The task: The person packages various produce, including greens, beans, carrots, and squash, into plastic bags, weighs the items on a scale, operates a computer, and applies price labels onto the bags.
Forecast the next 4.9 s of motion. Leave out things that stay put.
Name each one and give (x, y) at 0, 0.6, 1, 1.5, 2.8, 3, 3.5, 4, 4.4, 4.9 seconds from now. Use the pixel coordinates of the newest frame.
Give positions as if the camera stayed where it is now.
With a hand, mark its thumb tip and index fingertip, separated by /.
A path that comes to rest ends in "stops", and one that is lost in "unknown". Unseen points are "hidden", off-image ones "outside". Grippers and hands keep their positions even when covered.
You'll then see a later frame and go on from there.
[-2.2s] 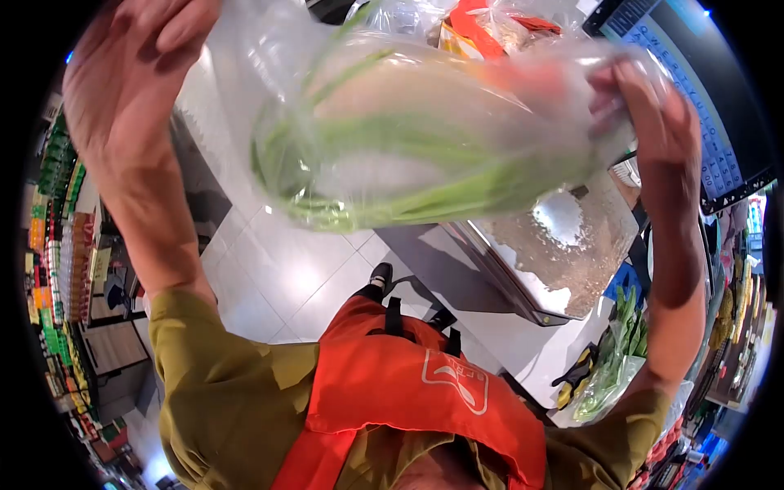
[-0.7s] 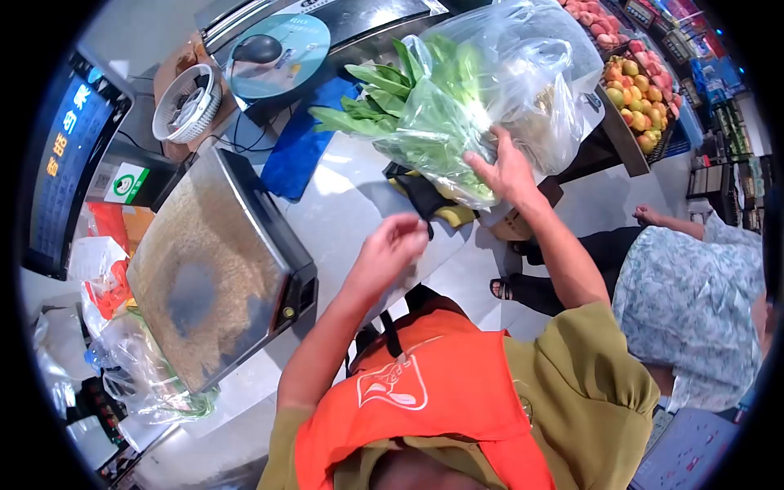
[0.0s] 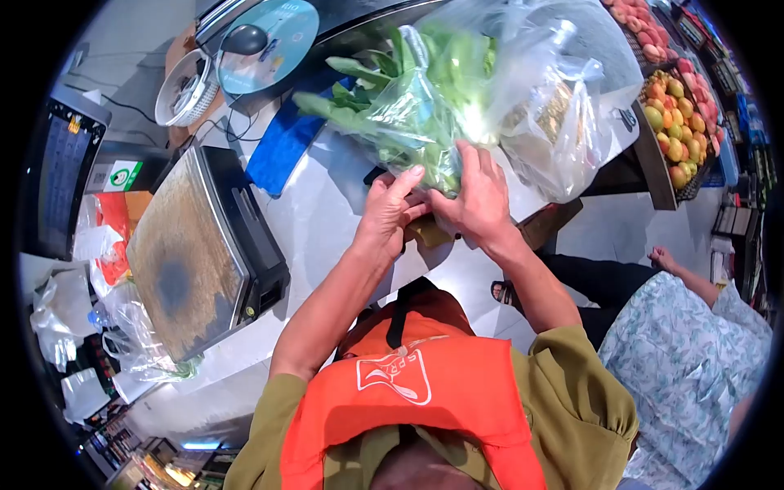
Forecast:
clear bag of long dark leafy greens: (398, 116) (247, 159) (145, 306) (155, 313) (165, 273) stops
black computer mouse: (244, 39) (244, 39) (244, 39) (244, 39) (244, 39) (244, 39) (237, 41) (231, 46) (225, 51) (220, 54)
left hand: (418, 166)/(411, 165) (288, 249)/(301, 212) (171, 353)/(157, 334) (138, 369)/(139, 353) (201, 358)/(206, 356) stops
right hand: (438, 194)/(460, 144) (360, 292)/(387, 169) (222, 365)/(169, 287) (169, 320)/(150, 279) (260, 149)/(255, 140) (288, 97)/(283, 89) (234, 56)/(221, 23) (232, 61)/(218, 32) (231, 60)/(218, 36) (233, 57)/(216, 41)

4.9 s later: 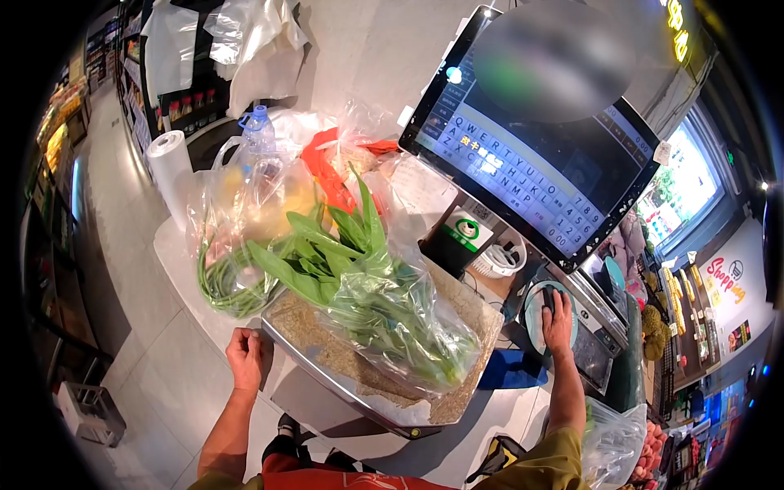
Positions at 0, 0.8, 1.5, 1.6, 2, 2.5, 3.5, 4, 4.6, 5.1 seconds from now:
clear bag of long dark leafy greens: (372, 294) (372, 294) (372, 294) (372, 294) (372, 294) (372, 294) (386, 298) (386, 291) (381, 274) (201, 180)
white price label: hidden hidden hidden hidden hidden (437, 378) (416, 340) (406, 322) (385, 315) hidden
left hand: (255, 331)/(256, 340) (257, 330)/(258, 339) (261, 330)/(262, 337) (261, 331)/(262, 339) (260, 329)/(262, 338) (301, 326)/(296, 309) (313, 330)/(305, 323) (277, 280)/(281, 273) (286, 239)/(289, 229) (77, 93)/(80, 86)
right hand: (547, 309)/(557, 291) (552, 331)/(562, 315) (418, 447)/(431, 443) (415, 443)/(427, 440) (409, 442)/(413, 443) (439, 399)/(436, 399) (456, 292)/(465, 306) (360, 192)/(362, 199) (441, 97)/(441, 108) outside

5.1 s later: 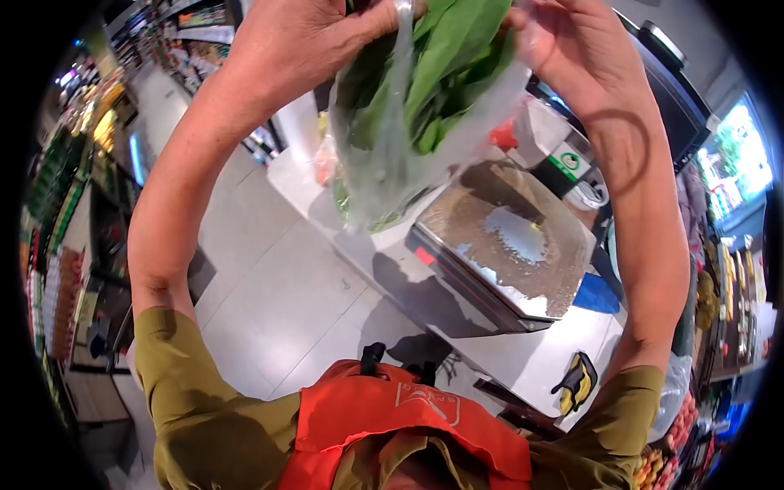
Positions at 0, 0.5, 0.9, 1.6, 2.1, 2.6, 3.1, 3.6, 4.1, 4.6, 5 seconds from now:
clear bag of long dark leafy greens: (416, 98) (293, 312) (226, 208) (330, 149) (387, 151) (396, 160) (400, 150) stops
clear bag of light green cabbage: (632, 361) (632, 361) (632, 361) (632, 361) (632, 361) (632, 361) (632, 361) (633, 368) (671, 361) (593, 247) (541, 203)
left hand: (412, 1)/outside (274, 277)/(248, 199) (229, 184)/(210, 153) (329, 247)/(318, 222) (396, 191)/(392, 181) (377, 203)/(374, 192) (571, 392)/(575, 388) (610, 401)/(616, 371) (643, 408)/(643, 363) (548, 245)/(542, 215) (491, 192)/(500, 172)
right hand: outside (240, 247)/(253, 216) (225, 203)/(223, 153) (337, 115)/(320, 103) (395, 105)/(390, 100) (549, 330)/(552, 320) (674, 401)/(696, 385) (678, 364)/(681, 357) (734, 347)/(738, 331) (680, 223)/(673, 190) (597, 160)/(589, 146)

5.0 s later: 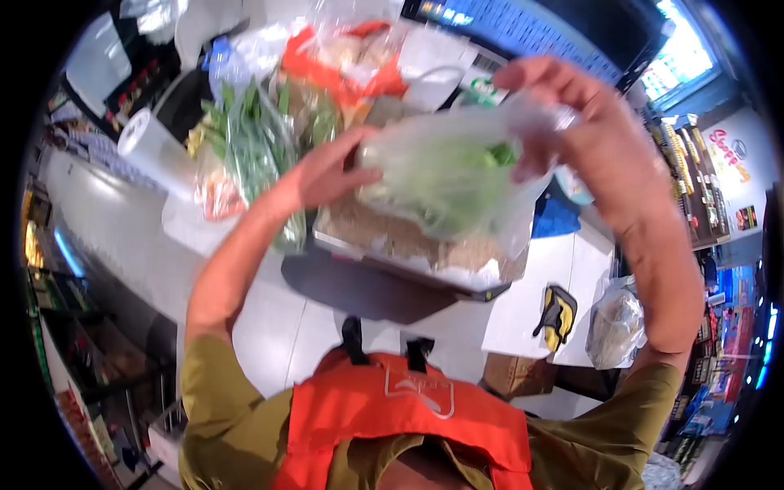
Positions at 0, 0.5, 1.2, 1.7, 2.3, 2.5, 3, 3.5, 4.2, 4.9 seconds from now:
left hand: (378, 178)/(383, 144) (380, 205)/(387, 126) (290, 256)/(280, 236) (330, 261)/(332, 264) (331, 265)/(336, 270) (330, 265)/(335, 270) (330, 266)/(335, 271) (332, 265)/(336, 270) (333, 264)/(337, 270) (343, 263)/(342, 265)
right hand: (518, 117)/(500, 94) (563, 191)/(598, 107) (583, 285)/(584, 281) (585, 215)/(598, 200) (574, 166)/(588, 146) (572, 164)/(584, 144) (572, 160)/(581, 142) (572, 160)/(579, 143) (580, 167)/(590, 147) (515, 309)/(520, 296)

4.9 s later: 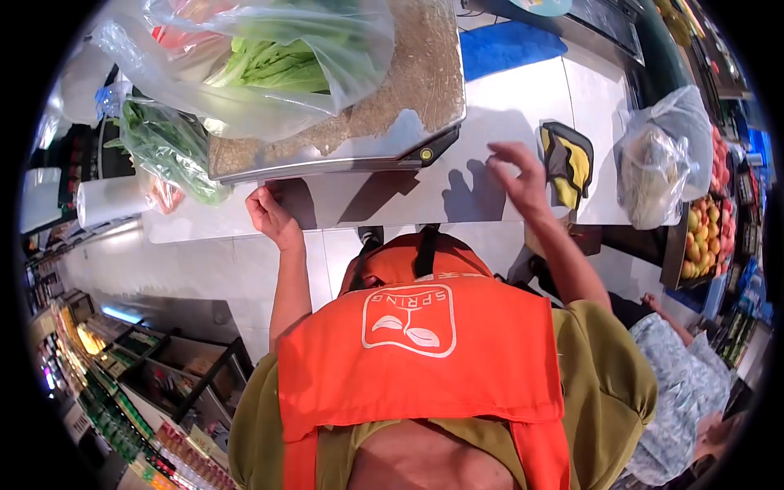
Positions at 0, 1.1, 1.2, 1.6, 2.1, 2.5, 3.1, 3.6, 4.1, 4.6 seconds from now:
clear bag of light green cabbage: (276, 61) (260, 75) (270, 79) (280, 83) (287, 83) (229, 80) (195, 175) (170, 267) (162, 204) (157, 182)
white price label: hidden (514, 161) (548, 105) (179, 62) (259, 56) (163, 91) hidden hidden hidden hidden
left hand: (262, 189)/(270, 189) (264, 162)/(257, 140) (279, 184)/(275, 172) (300, 192)/(285, 178) (288, 219)/(270, 200) (207, 153)/(173, 142) (69, 198)/(66, 161) (118, 256)/(126, 247) (126, 182)/(134, 180) (115, 155)/(124, 151)
right hand: (490, 165)/(492, 147) (513, 179)/(519, 175) (534, 134)/(538, 131) (186, 43)/(194, 45) (262, 41)/(271, 4) (237, 61)/(244, 13) unknown

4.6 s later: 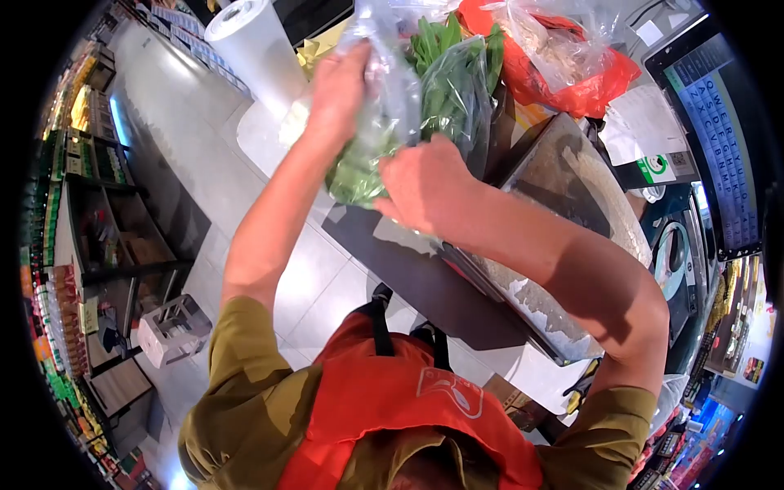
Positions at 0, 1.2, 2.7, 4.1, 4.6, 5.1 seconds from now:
clear bag of light green cabbage: (370, 141) (400, 73) stops
clear bag of beige produce: hidden (629, 417) (618, 418) (653, 347) (627, 278) (642, 269)
left hand: (366, 43)/(382, 59) (439, 278)/(424, 272) (626, 442)/(634, 441) (630, 354)/(621, 287) (599, 267)/(576, 210) (592, 275)/(575, 205)
right hand: (391, 204)/(405, 182) (664, 411)/(668, 417) (654, 434)/(652, 431) unknown

